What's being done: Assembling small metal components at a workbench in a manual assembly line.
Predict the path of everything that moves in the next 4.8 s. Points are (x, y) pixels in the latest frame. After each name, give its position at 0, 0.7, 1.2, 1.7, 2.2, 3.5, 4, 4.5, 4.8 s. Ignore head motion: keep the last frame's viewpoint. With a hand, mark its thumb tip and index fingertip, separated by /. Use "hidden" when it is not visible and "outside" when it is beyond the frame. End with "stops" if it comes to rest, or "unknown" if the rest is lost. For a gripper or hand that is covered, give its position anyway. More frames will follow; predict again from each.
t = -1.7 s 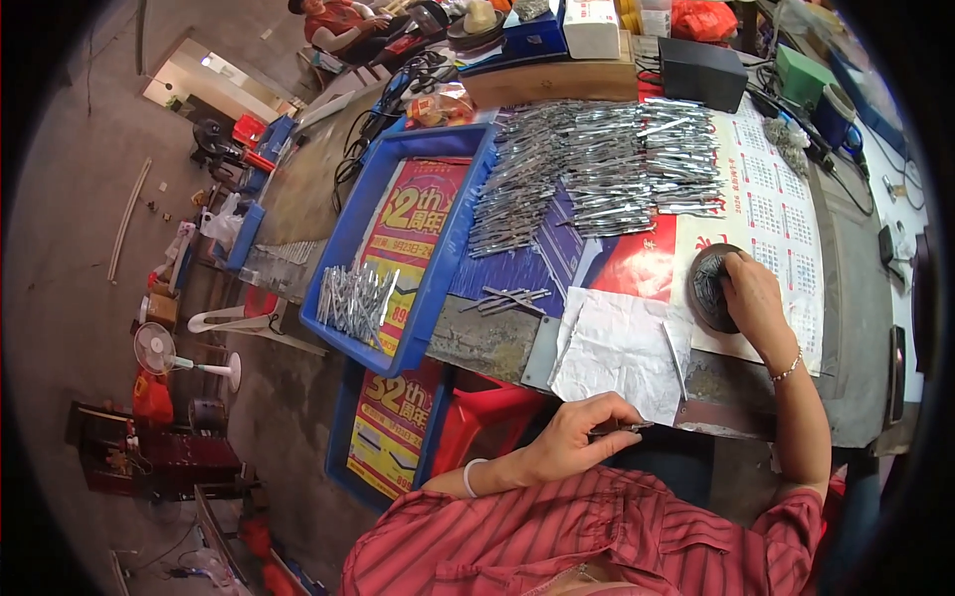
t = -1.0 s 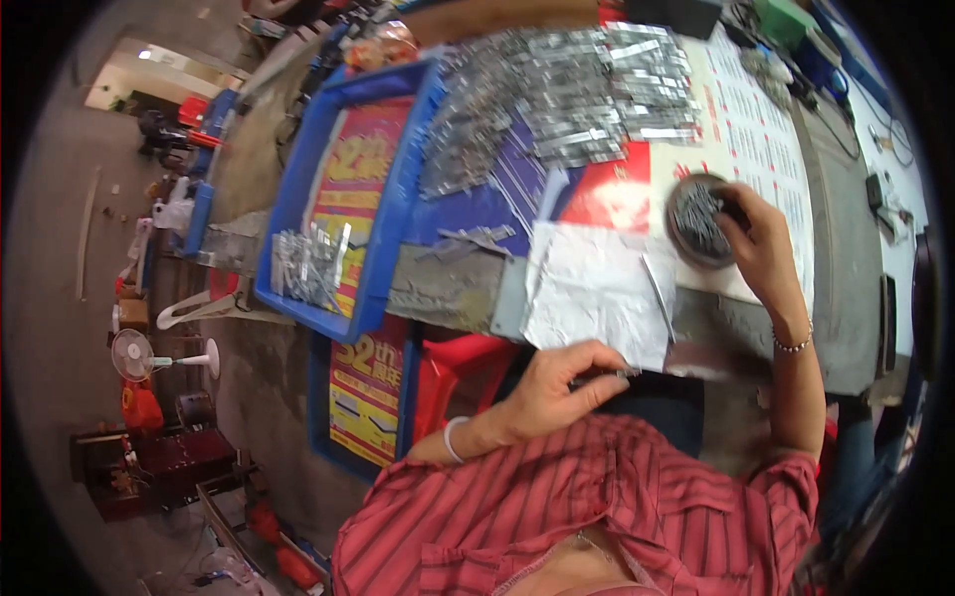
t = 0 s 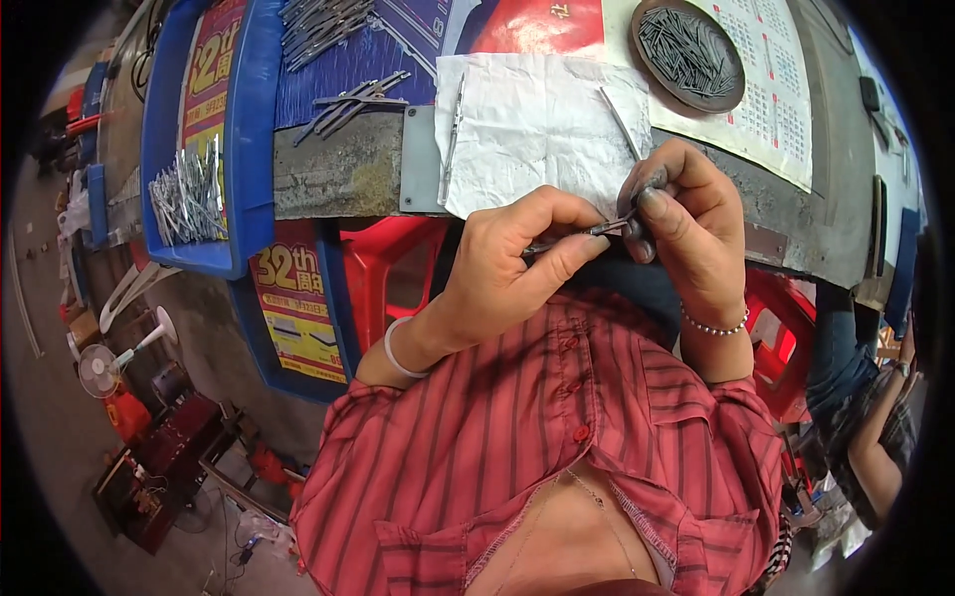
slim metal compass leg: (585, 234) (597, 223) (602, 217) (610, 205) (653, 154) hidden hidden hidden hidden
slim metal compass leg: hidden hidden hidden hidden hidden hidden (381, 97) (393, 155) (492, 219)
left hand: (589, 243)/(591, 226) (590, 237)/(586, 219) (580, 234)/(582, 216) (582, 229)/(586, 209) (624, 176)/(634, 157) (347, 73)/(348, 59) (373, 102)/(365, 90) (383, 170)/(384, 153) (477, 239)/(488, 207)
right hand: (648, 193)/(642, 190) (632, 205)/(631, 206) (633, 202)/(628, 203) (639, 190)/(628, 194) (742, 179)/(735, 167) (742, 188)/(742, 183) (742, 178)/(741, 176) (737, 82)/(738, 55) (708, 53)/(711, 41)

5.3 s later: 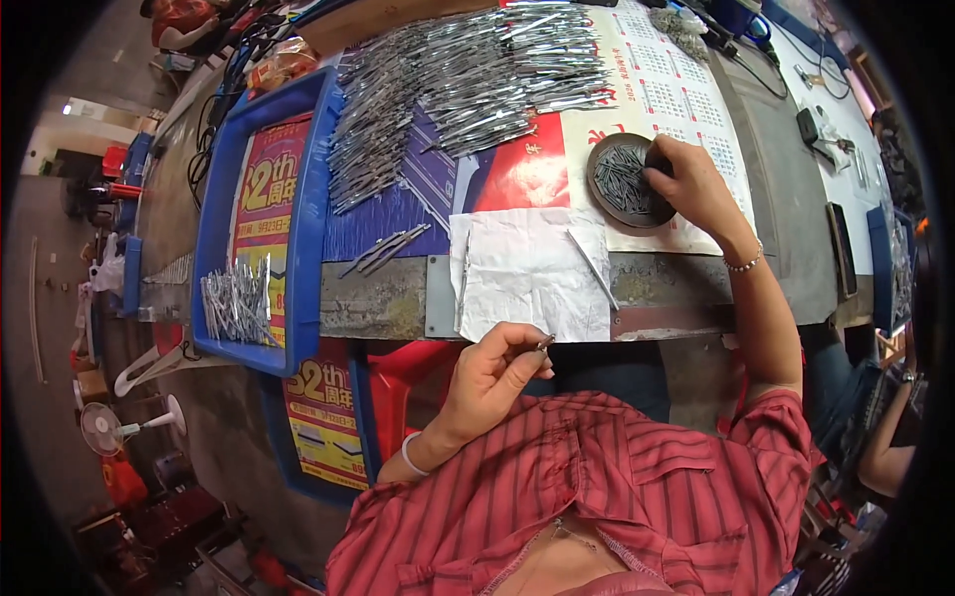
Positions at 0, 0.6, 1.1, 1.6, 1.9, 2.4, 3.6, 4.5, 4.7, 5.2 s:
slim metal compass leg: (537, 346) (563, 337) (572, 340) (568, 336) (570, 332) (580, 323) (557, 19) hidden hidden hidden
slim metal compass leg: hidden hidden hidden hidden hidden hidden hidden (388, 240) (384, 246) (339, 252)
left hand: (534, 356)/(542, 340) (557, 351)/(562, 334) (563, 354)/(569, 341) (560, 349)/(557, 333) (550, 347)/(552, 331) (551, 349)/(560, 318) (567, 52)/(567, 45) (387, 244)/(382, 230) (387, 253)/(380, 241) (349, 253)/(343, 250)
right hand: (656, 172)/(660, 162) (629, 261)/(623, 254) (602, 297)/(600, 301) (589, 320)/(591, 319) (599, 313)/(594, 315) (600, 308)/(597, 312) (673, 289)/(679, 285) (678, 279)/(680, 277) (679, 276)/(679, 274) (677, 213)/(679, 202)

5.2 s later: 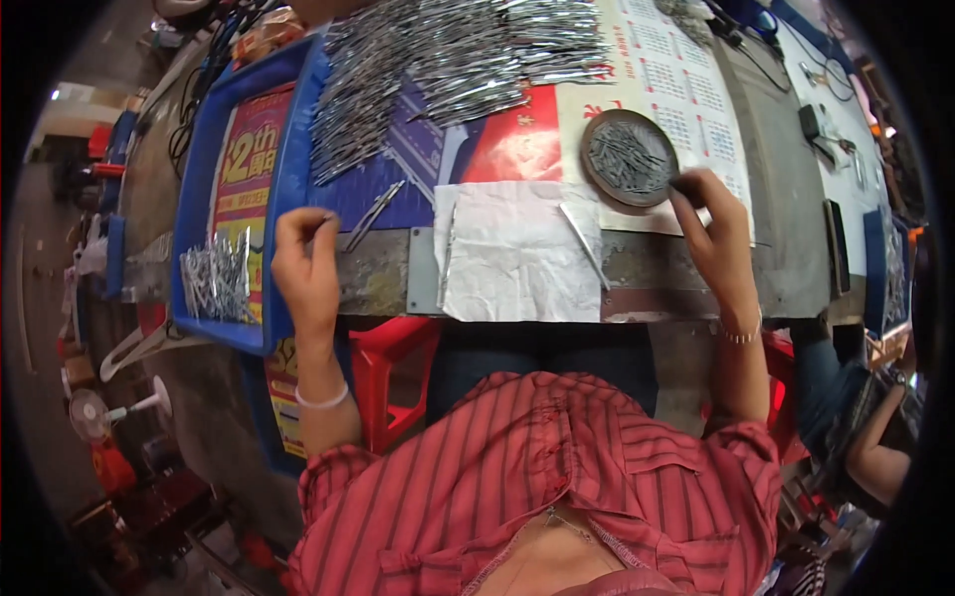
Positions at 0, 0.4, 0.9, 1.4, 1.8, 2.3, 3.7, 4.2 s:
slim metal compass leg: (324, 221) (448, 323) (534, 334) (551, 331) (546, 336) (544, 332) (554, 323) (560, 323)
left hand: (334, 222)/(328, 219) (447, 329)/(439, 315) (536, 347)/(542, 325) (557, 343)/(563, 322) (554, 347)/(560, 327) (554, 339)/(555, 326) (545, 335)/(536, 327) unknown
right hand: (679, 197)/(682, 186) (649, 161)/(648, 144) (658, 152)/(657, 143) (659, 171)/(652, 165) (668, 143)/(670, 154) (618, 252)/(619, 249) (573, 308)/(576, 307) (576, 311)/(578, 314)

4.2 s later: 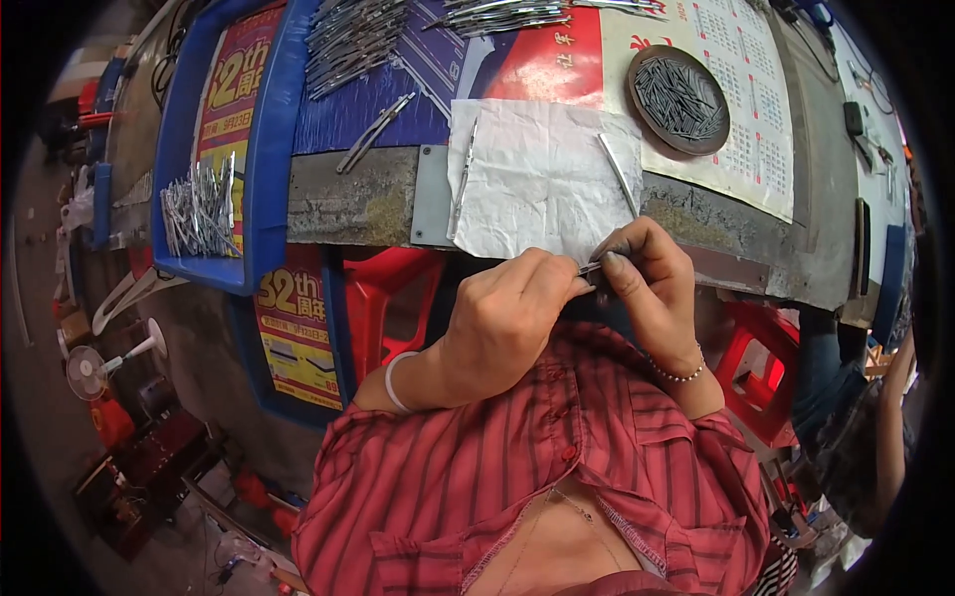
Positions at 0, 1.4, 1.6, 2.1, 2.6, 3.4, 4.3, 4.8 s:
slim metal compass leg: (586, 270) outside hidden hidden hidden hidden hidden hidden
slim metal compass leg: (373, 133) (373, 133) (373, 133) (380, 126) (373, 117) (553, 247) (593, 269) (597, 265)
right hand: (607, 258)/(608, 261) (686, 241)/(703, 233) (695, 235)/(707, 227) (708, 221)/(710, 218) (701, 113)/(702, 92) (700, 141)/(690, 119) (638, 263)/(638, 232) (644, 260)/(645, 228)

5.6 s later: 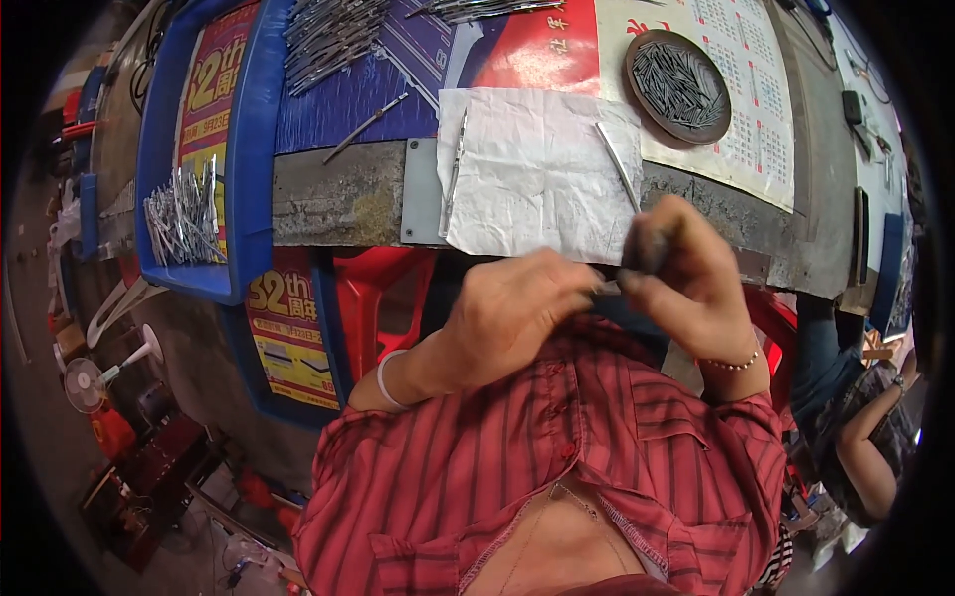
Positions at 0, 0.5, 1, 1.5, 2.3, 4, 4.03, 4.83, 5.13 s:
slim metal compass leg: (601, 289) (589, 281) (593, 281) (592, 280) (588, 308) (563, 271) (566, 272) (580, 288) (584, 284)
silver pointed hand tool: (618, 165) (618, 165) (618, 165) (618, 165) (618, 165) (707, 207) (711, 224) (680, 272) (684, 307)
left hand: (577, 296)/(586, 279) (575, 289)/(586, 277) (573, 286)/(582, 274) (574, 286)/(580, 271) (558, 320)/(570, 296) (547, 285)/(575, 271) (551, 288)/(575, 273) (568, 298)/(578, 282) (566, 292)/(573, 274)
right hand: (628, 286)/(640, 264) (637, 279)/(663, 245) (633, 280)/(655, 245) (631, 274)/(657, 241) (622, 310)/(649, 295) (675, 230)/(679, 197) (673, 238)/(679, 210) (649, 286)/(661, 261) (628, 301)/(644, 287)

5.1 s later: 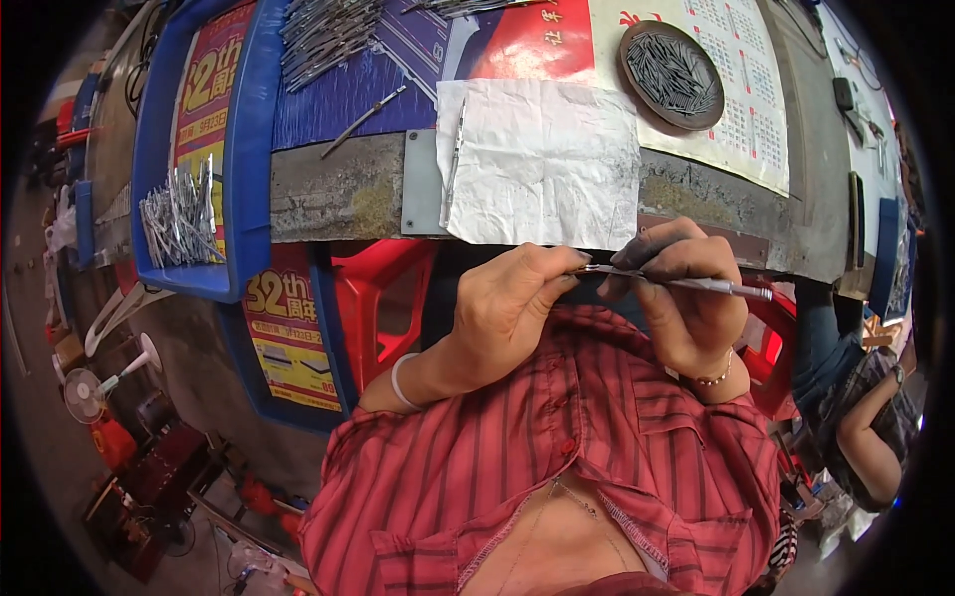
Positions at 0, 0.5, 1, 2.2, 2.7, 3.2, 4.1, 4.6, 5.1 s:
slim metal compass leg: (586, 270) (572, 257) (546, 258) (577, 272) (586, 275) (586, 280) (594, 269) (607, 262) (614, 44)
silver pointed hand tool: (689, 283) (654, 202) (625, 151) stops
short dark graphite lead: hidden hidden hidden (668, 153) (618, 270) (612, 276) hidden hidden hidden
left hand: (569, 277)/(576, 258) (556, 268)/(567, 248) (531, 272)/(548, 247) (576, 285)/(582, 264) (576, 289)/(581, 270) (575, 290)/(581, 272) (573, 282)/(573, 262) (582, 278)/(590, 262) (601, 54)/(607, 37)
right hand: (632, 282)/(648, 266) (666, 176)/(681, 122) (694, 116)/(700, 86) (679, 160)/(659, 166) (639, 273)/(626, 251) (633, 276)/(628, 238) (615, 264)/(627, 260) (624, 260)/(634, 264) (694, 215)/(699, 207)

